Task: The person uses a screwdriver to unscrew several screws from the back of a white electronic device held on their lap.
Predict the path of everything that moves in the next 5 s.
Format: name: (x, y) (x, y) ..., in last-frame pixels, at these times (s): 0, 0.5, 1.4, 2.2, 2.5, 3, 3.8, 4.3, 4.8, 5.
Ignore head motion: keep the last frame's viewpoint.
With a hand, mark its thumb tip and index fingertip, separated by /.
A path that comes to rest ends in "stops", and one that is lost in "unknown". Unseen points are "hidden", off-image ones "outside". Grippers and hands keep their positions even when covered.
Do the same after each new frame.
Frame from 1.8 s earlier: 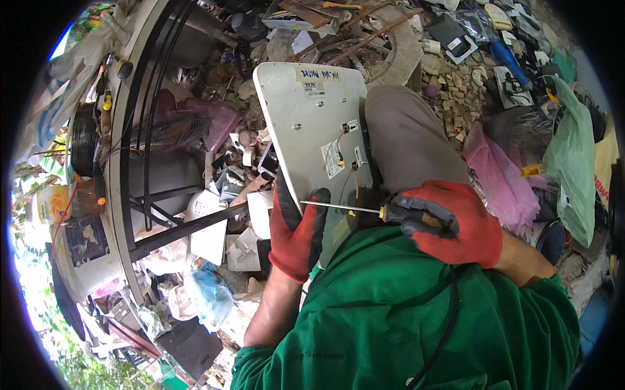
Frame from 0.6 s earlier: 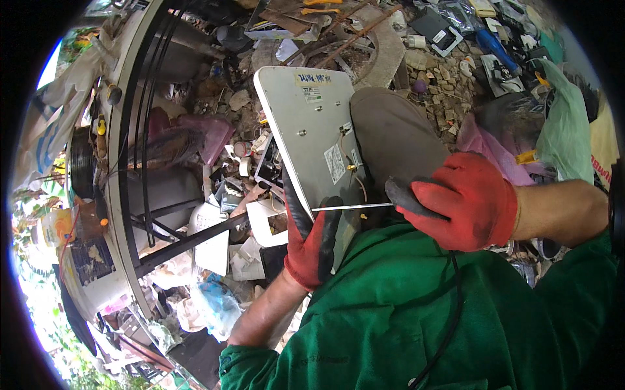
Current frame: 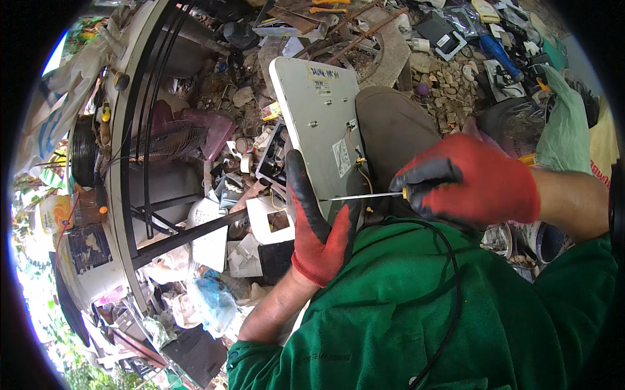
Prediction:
black and yellow screwdriver: (402, 194) (403, 197) (405, 193) (413, 198) (412, 206) (405, 197) (401, 206) (404, 203) stops
left hand: (343, 204)/(293, 155) (341, 208)/(342, 189) unknown
right hand: (429, 213)/(424, 202) (448, 204)/(423, 198) (441, 211)/(420, 186) (439, 218)/(418, 189) (474, 217)/(450, 211) (462, 200)/(445, 168) (455, 226)/(449, 187) (465, 213)/(446, 186) (456, 222)/(447, 181) (457, 218)/(452, 183)

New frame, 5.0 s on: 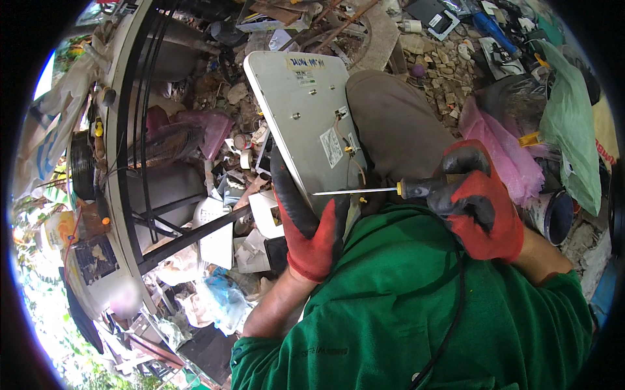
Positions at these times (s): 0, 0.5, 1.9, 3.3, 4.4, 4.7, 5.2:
white flat panel device: (309, 136) (307, 138) (303, 139) (293, 137) (284, 155) stops
black and yellow screwdriver: (395, 189) (391, 189) (387, 190) (385, 162) (415, 141) stops
left hand: (334, 202)/(275, 158) (331, 202)/(272, 161) (329, 204)/(271, 163) (304, 209)/(297, 182) (284, 203)/(281, 195) (109, 229)/(106, 226) (112, 227)/(110, 225)
right hand: (455, 205)/(446, 168) (453, 207)/(442, 168) (450, 206)/(441, 180) (445, 175)/(444, 177) (467, 160)/(468, 144) (468, 153)/(461, 121) (471, 151)/(464, 110)

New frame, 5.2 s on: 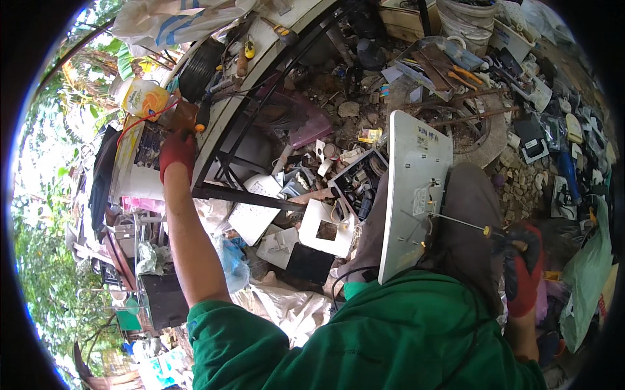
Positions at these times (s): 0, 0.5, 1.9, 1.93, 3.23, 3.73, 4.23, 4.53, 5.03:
white flat panel device: (415, 191) (415, 191) (413, 193) (413, 193) (427, 192) stops
black and yellow screwdriver: (484, 230) (477, 239) (440, 275) (440, 275) (453, 276) (450, 280) (450, 281) (453, 277) (447, 278)
left hand: (191, 135)/(188, 132) (172, 133)/(167, 124) (381, 261)/(377, 224) (381, 260)/(379, 224) (395, 258)/(390, 215) (397, 256)/(387, 209) (401, 256)/(389, 209) stops
right hand: (516, 259)/(525, 229) (506, 267)/(507, 232) (461, 298)/(460, 267) (462, 298)/(459, 269) (466, 301)/(463, 276) (464, 302)/(458, 282) (462, 304)/(455, 281) (465, 293)/(457, 273) (466, 300)/(465, 289)

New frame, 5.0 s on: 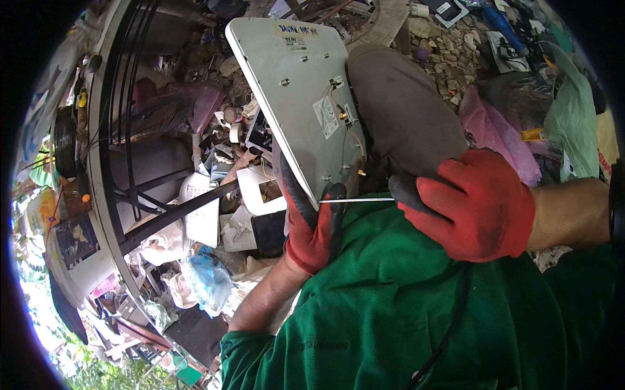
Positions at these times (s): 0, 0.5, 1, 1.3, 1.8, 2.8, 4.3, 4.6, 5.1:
black and yellow screwdriver: (396, 199) (391, 194) (409, 206) (412, 202) (413, 197) (413, 198) (403, 193) (397, 192) (389, 197)
left hand: (332, 196)/(284, 154) (333, 197)/(277, 155) (329, 199)/(279, 156) (344, 196)/(278, 141) (344, 198)/(280, 145) (343, 199)/(283, 144) (341, 201)/(266, 156) (333, 204)/(265, 162) (330, 207)/(285, 166)
right hand: (437, 216)/(428, 206) (429, 209)/(409, 200) (455, 213)/(426, 198) (452, 218)/(425, 204) (432, 201)/(416, 192) (436, 212)/(430, 206) (464, 208)/(451, 165) (460, 209)/(448, 167) (452, 220)/(434, 189)

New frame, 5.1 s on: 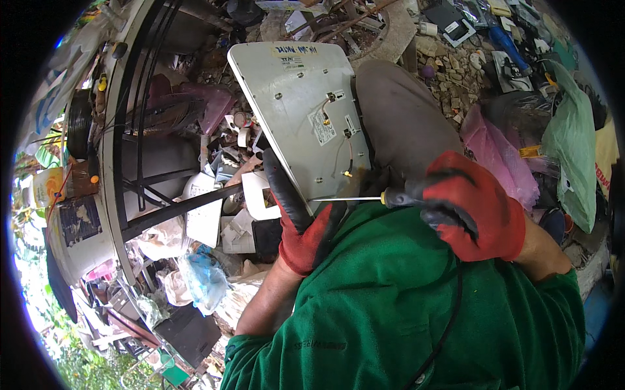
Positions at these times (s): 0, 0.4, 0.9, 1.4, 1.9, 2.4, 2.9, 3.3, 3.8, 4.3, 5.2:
white flat panel device: (306, 125) (305, 124) (301, 126) (303, 129) (296, 133) (297, 135) (294, 135) (295, 135) (297, 131) (299, 129) (288, 133)
black and yellow screwdriver: (384, 198) (381, 195) (378, 199) (374, 194) (367, 193) (358, 203) (354, 197) (351, 195) (355, 190) (349, 185) (407, 128)
left hand: (329, 209)/(291, 167) (330, 208)/(291, 166) (331, 206)/(286, 161) (330, 206)/(282, 161) (313, 210)/(270, 167) (306, 214)/(294, 191) (304, 212)/(297, 195) (297, 213)/(293, 198) (297, 211)/(291, 201) (298, 209)/(290, 197) (96, 197)/(94, 193)
right hand: (443, 223)/(426, 191) (442, 216)/(424, 182) (432, 222)/(413, 190) (428, 218)/(410, 186) (423, 215)/(404, 183) (416, 231)/(390, 196) (402, 229)/(370, 210) (405, 212)/(376, 201) (404, 211)/(374, 182) (397, 206)/(375, 205) (470, 140)/(458, 101)

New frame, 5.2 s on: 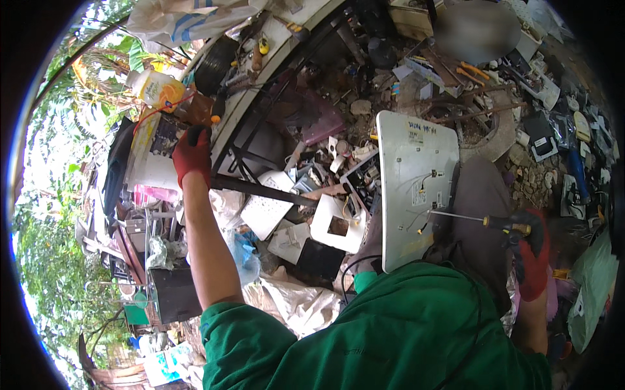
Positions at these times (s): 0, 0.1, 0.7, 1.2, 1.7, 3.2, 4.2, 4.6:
white flat panel device: (416, 185) (416, 185) (416, 185) (421, 186) (436, 178) (445, 181) stops
black and yellow screwdriver: (484, 220) (483, 223) (470, 246) (443, 272) (442, 271) (462, 279) (459, 273) (468, 280)
left hand: (208, 132)/(205, 127) (207, 126)/(203, 122) (319, 218)/(306, 182) (395, 263)/(379, 210) (400, 244)/(388, 201) (419, 256)/(408, 201) (422, 255)/(407, 198) (422, 252)/(409, 197)
right hand: (522, 245)/(526, 213) (520, 247)/(524, 216) (493, 274)/(501, 237) (467, 299)/(465, 263) (465, 301)/(468, 264) (474, 294)/(463, 282) (479, 291)/(471, 267) (482, 293)/(471, 293)

